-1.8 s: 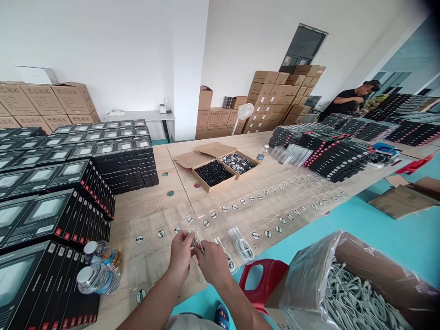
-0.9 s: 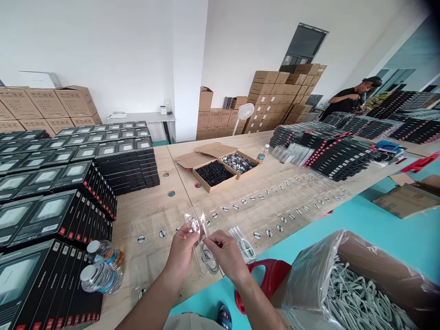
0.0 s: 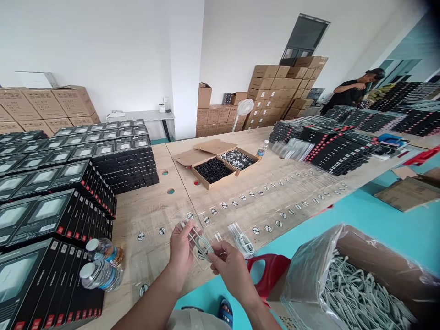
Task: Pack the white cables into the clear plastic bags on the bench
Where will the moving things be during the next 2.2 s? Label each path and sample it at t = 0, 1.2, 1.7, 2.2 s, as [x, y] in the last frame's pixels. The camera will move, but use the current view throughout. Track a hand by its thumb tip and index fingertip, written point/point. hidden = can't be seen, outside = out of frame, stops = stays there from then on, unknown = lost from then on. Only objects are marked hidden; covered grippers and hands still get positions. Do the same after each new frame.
coiled white cable: [202, 245] [207, 257] [205, 258] [205, 243]
clear plastic bag: [199, 241] [205, 250] [204, 249] [204, 239]
left hand: [194, 219]/[191, 225] [206, 225]/[204, 232] [208, 226]/[206, 232] [201, 215]/[199, 222]
right hand: [208, 251]/[209, 251] [208, 245]/[208, 239] [203, 251]/[206, 242] [205, 254]/[205, 251]

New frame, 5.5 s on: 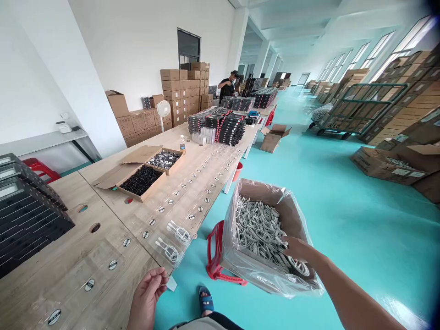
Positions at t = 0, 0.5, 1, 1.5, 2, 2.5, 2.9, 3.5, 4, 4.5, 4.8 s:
coiled white cable: [282, 242] [208, 233] [174, 232] [165, 231] [169, 234] [164, 236] [160, 235] [136, 259] [108, 305] [140, 254] [138, 252]
clear plastic bag: [108, 323] [108, 323] [108, 323] [108, 323] [108, 323] [108, 323] [108, 323] [108, 323] [122, 316] [147, 270] [152, 266]
left hand: [161, 271]/[162, 269] [188, 251]/[192, 247] [168, 239]/[172, 236] [168, 242]/[176, 253] [162, 241]/[167, 259] [154, 236]/[155, 256] [153, 233]/[154, 251] [122, 273]/[136, 270] outside [108, 269]/[106, 259] [116, 252]/[125, 254]
right hand: [283, 246]/[277, 237] [206, 222]/[203, 217] [175, 222]/[183, 218] [179, 215]/[179, 228] [183, 211]/[179, 221] [167, 230]/[173, 239] [164, 226]/[164, 217] [133, 246]/[133, 247] [119, 306]/[115, 301] [135, 258]/[139, 258] [135, 249]/[140, 255]

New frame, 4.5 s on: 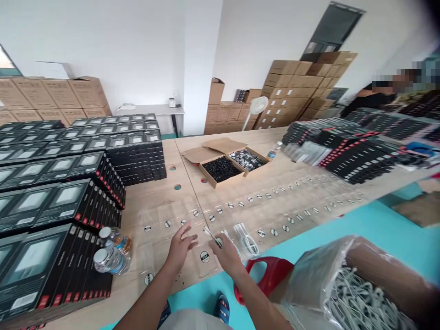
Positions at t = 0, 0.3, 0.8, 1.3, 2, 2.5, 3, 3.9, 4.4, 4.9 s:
coiled white cable: [215, 239] [221, 239] [222, 254] [220, 249] [219, 263] [217, 265] [209, 259] [218, 259] [219, 266] [218, 260]
clear plastic bag: [203, 251] [217, 256] [220, 264] [219, 267] [215, 264] [215, 265] [209, 256] [217, 256] [220, 263] [219, 261]
left hand: [194, 233]/[190, 223] [212, 229]/[214, 234] [215, 237]/[211, 241] [214, 242]/[210, 249] [212, 241]/[208, 236] [213, 237]/[207, 243] [210, 235]/[204, 238] [213, 236]/[212, 230] [220, 240]/[215, 239] [212, 232]/[211, 236]
right hand: [212, 240]/[212, 242] [222, 236]/[222, 243] [216, 248]/[219, 250] [214, 252]/[220, 256] [210, 244]/[215, 254] [207, 247]/[212, 257] [212, 255]/[214, 259] [219, 244]/[217, 252] [216, 250]/[224, 258] [230, 269]/[224, 261]

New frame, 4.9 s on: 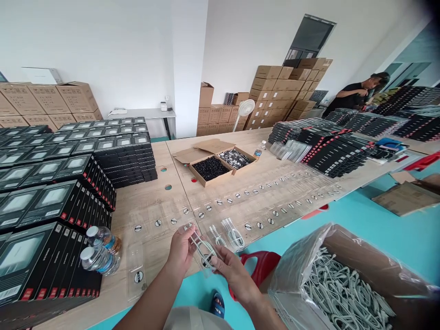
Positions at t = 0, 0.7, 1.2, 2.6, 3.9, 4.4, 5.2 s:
coiled white cable: [204, 251] [203, 261] [203, 251] [204, 252] [218, 238] stops
clear plastic bag: [202, 249] [203, 257] [202, 249] [204, 247] [218, 243] [217, 237] [217, 237]
left hand: [196, 223]/[195, 227] [207, 234]/[205, 235] [199, 231]/[198, 225] [202, 221]/[201, 218] [220, 240]/[209, 232] [215, 244]/[202, 238] [310, 266]/[328, 303]
right hand: [211, 255]/[208, 250] [202, 250]/[203, 245] [206, 251]/[207, 254] [207, 251]/[209, 255] [315, 292]/[309, 288] unknown

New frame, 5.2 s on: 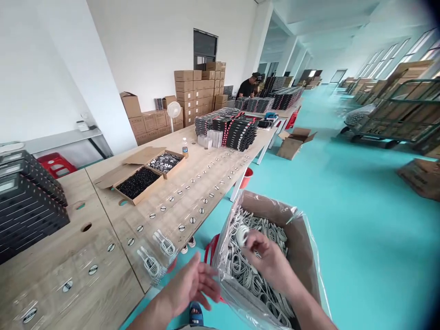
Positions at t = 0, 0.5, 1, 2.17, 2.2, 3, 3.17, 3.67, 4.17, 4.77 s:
coiled white cable: [242, 236] [170, 254] [96, 284] [98, 273] [101, 271] [117, 253] [114, 259] [84, 292] [97, 272] [108, 270]
clear plastic bag: outside outside outside outside outside outside outside outside [82, 288] [99, 272]
left hand: [197, 247]/[216, 272] [170, 252]/[175, 254] [79, 294]/[96, 297] [85, 267]/[91, 292] [89, 268]/[94, 292] [92, 292]/[107, 282] outside outside [57, 283]/[60, 273] [88, 269]/[87, 267]
right hand: [242, 247]/[247, 252] [183, 253]/[181, 248] [99, 263]/[105, 268] [102, 264]/[105, 259] [103, 262]/[104, 261] [108, 248]/[114, 241] [105, 253]/[111, 249] [68, 306]/[81, 301] [84, 277]/[95, 274] [98, 266]/[103, 277]

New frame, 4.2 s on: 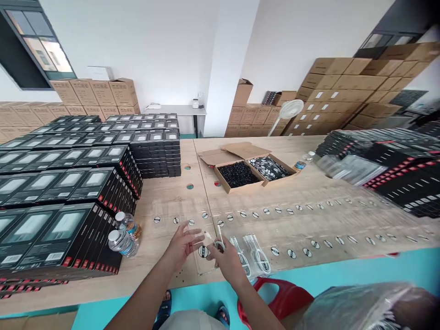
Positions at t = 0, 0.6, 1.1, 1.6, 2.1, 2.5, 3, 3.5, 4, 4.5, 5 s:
coiled white cable: [217, 246] [231, 255] [228, 264] [232, 268] [227, 252] [230, 258] [233, 258] [235, 266] [234, 267] [240, 266] [236, 276]
clear plastic bag: [203, 247] [223, 250] [225, 258] [228, 261] [224, 252] [225, 247] [228, 244] [232, 252] [232, 257] [236, 260] [235, 266]
left hand: [196, 232]/[190, 222] [223, 244]/[219, 240] [226, 239]/[220, 244] [227, 238]/[223, 243] [224, 234]/[219, 239] [228, 235]/[222, 229] [232, 231]/[230, 230] [238, 236]/[232, 238] [238, 234]/[231, 238] [236, 232]/[234, 235] [242, 245]/[240, 245]
right hand: [210, 243]/[213, 245] [224, 245]/[224, 256] [223, 249]/[224, 263] [226, 253]/[226, 263] [224, 253]/[225, 260] [231, 246]/[231, 250] [237, 242]/[233, 249] [235, 250]/[238, 260] [238, 255]/[237, 260] [245, 262]/[245, 254] [241, 269]/[237, 256]

